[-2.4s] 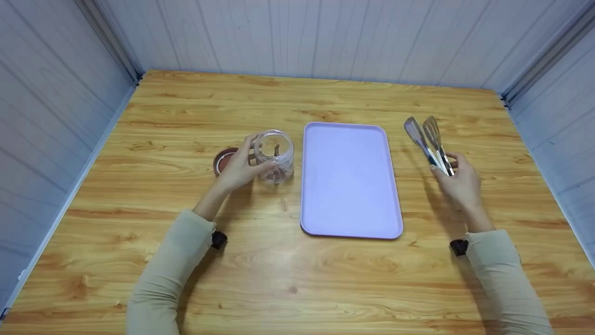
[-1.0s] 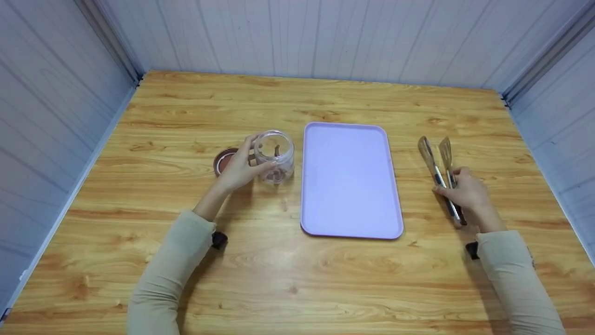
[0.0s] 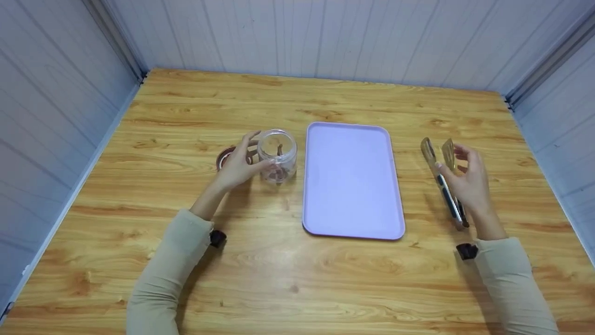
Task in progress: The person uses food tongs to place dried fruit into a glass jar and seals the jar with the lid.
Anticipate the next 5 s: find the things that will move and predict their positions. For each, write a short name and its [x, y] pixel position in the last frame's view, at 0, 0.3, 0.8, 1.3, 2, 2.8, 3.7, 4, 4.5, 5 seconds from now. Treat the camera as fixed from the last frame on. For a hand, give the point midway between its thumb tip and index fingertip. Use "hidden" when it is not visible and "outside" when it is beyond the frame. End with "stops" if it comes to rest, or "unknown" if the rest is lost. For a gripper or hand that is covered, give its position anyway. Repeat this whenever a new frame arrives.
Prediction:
left hand: [264, 144] [254, 141] [232, 141] [225, 156] [221, 162] [225, 165] [229, 163] stops
right hand: [443, 153] [429, 150] [396, 147] [365, 143] [325, 142] [298, 146] [279, 152] stops

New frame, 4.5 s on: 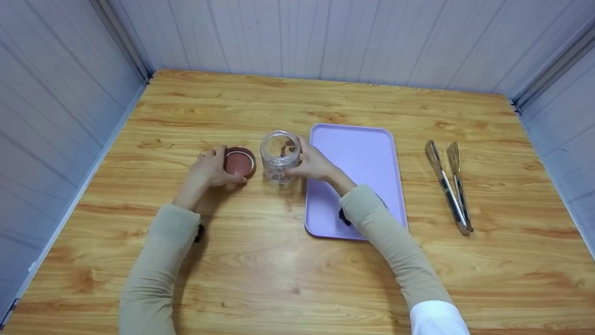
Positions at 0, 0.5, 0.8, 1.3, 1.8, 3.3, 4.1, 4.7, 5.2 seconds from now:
clear jar with dried fruit: [281, 158] [282, 158] [285, 157] [299, 146] [310, 147] [331, 171] [334, 181] [334, 187] [333, 191]
brown jar lid: [239, 163] [238, 162] [236, 162] [233, 162] [239, 155] [247, 153] [277, 169] [296, 182] [304, 187]
left hand: [232, 162] [231, 161] [230, 159] [226, 161] [235, 154] [242, 146] [277, 167] [298, 180] [307, 186]
right hand: [283, 153] [283, 153] [285, 153] [297, 140] [308, 142] [329, 169] [330, 181] [328, 187] [326, 192]

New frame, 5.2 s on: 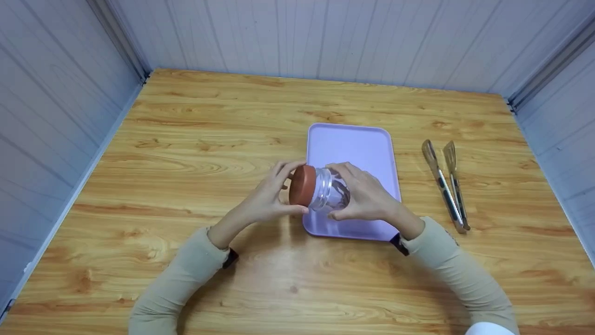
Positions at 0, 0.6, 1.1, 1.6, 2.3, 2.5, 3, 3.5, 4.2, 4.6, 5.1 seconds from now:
brown jar lid: [302, 186] [307, 188] [310, 190] [312, 192] [312, 194] [311, 192] [312, 195] [316, 196] stops
left hand: [305, 185] [309, 188] [311, 190] [315, 189] [315, 186] [314, 185] [313, 184] [318, 189] [315, 182] [318, 188] [318, 195]

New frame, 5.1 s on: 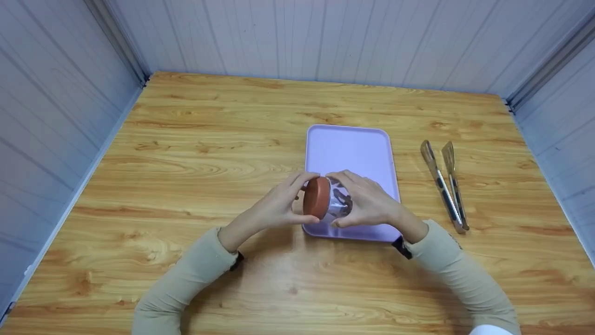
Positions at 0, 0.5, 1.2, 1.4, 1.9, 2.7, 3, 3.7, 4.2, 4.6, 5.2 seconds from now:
clear jar with dried fruit: [337, 199] [336, 199] [337, 200] [336, 200] [335, 199] [335, 198] [335, 195] [330, 193] [318, 194] [301, 188] [275, 174]
brown jar lid: [317, 198] [316, 198] [317, 199] [317, 199] [315, 197] [315, 195] [315, 193] [313, 185] [308, 183] [291, 174] [269, 159]
left hand: [317, 196] [314, 184] [317, 196] [317, 197] [316, 187] [317, 190] [318, 189] [319, 182] [311, 180] [295, 171] [272, 156]
right hand: [325, 200] [325, 199] [326, 201] [326, 201] [325, 198] [325, 197] [324, 195] [321, 192] [325, 190] [343, 180] [382, 170]

